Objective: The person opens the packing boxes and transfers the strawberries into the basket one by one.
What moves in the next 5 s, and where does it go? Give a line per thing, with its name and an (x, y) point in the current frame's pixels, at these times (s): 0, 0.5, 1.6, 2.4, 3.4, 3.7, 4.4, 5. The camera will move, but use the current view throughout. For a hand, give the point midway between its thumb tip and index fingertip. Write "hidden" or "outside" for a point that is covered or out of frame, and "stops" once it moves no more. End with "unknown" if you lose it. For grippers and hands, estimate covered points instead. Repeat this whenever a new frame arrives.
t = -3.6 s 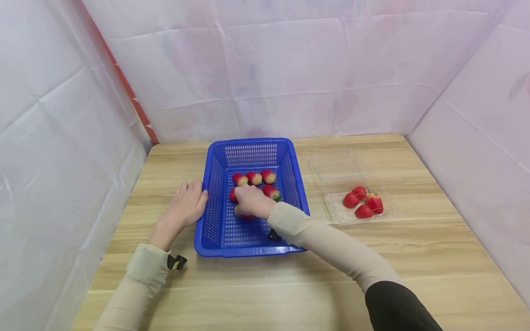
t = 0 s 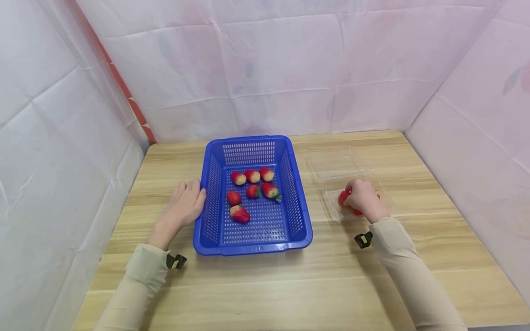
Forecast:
small red strawberry: (344, 198) (342, 196) (294, 183) (257, 200) (256, 211) stops
right hand: (357, 200) (354, 199) (301, 188) (264, 204) (262, 212) (264, 206) (299, 180) (362, 177)

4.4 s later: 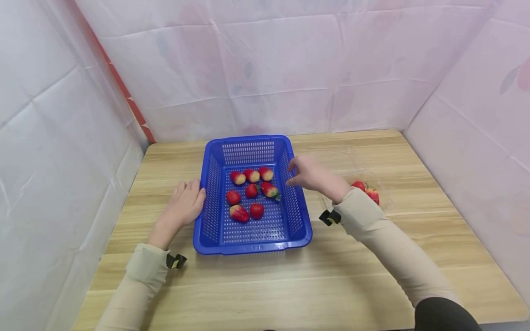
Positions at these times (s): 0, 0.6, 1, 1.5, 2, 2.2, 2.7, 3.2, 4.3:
small red strawberry: (358, 187) (358, 187) (357, 188) (352, 189) (348, 182) (339, 181) (303, 183) (278, 193) (270, 205)
right hand: (298, 179) (360, 176) (373, 185) (364, 190) (360, 184) (350, 183) (313, 185) (288, 196) (274, 201)

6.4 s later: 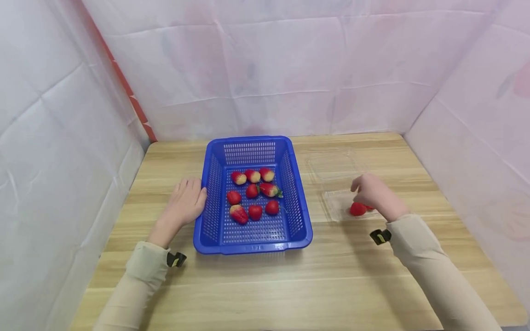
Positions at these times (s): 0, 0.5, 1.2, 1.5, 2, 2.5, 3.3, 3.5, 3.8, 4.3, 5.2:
small red strawberry: (358, 209) (354, 207) (351, 203) (348, 196) (334, 196) (329, 183) (271, 185) (259, 193) (244, 210) (240, 232) (240, 235)
right hand: (366, 196) (368, 208) (362, 206) (360, 199) (344, 200) (340, 185) (282, 191) (268, 200) (250, 215) (238, 233) (240, 229)

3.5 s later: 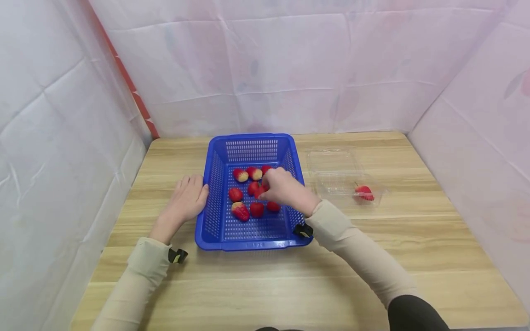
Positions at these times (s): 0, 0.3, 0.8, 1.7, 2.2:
small red strawberry: (261, 190) (246, 208) (241, 229) stops
right hand: (270, 198) (252, 212) (239, 230) (242, 226) (262, 201)

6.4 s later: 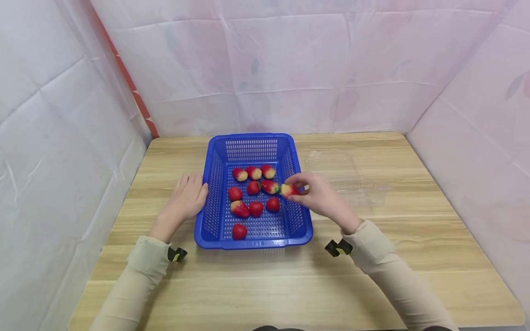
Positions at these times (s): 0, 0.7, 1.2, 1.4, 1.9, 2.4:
large strawberry with pale top: (290, 191) (266, 225) (263, 230) stops
right hand: (296, 193) (271, 229) (268, 234) (266, 233) (269, 209) (311, 197)

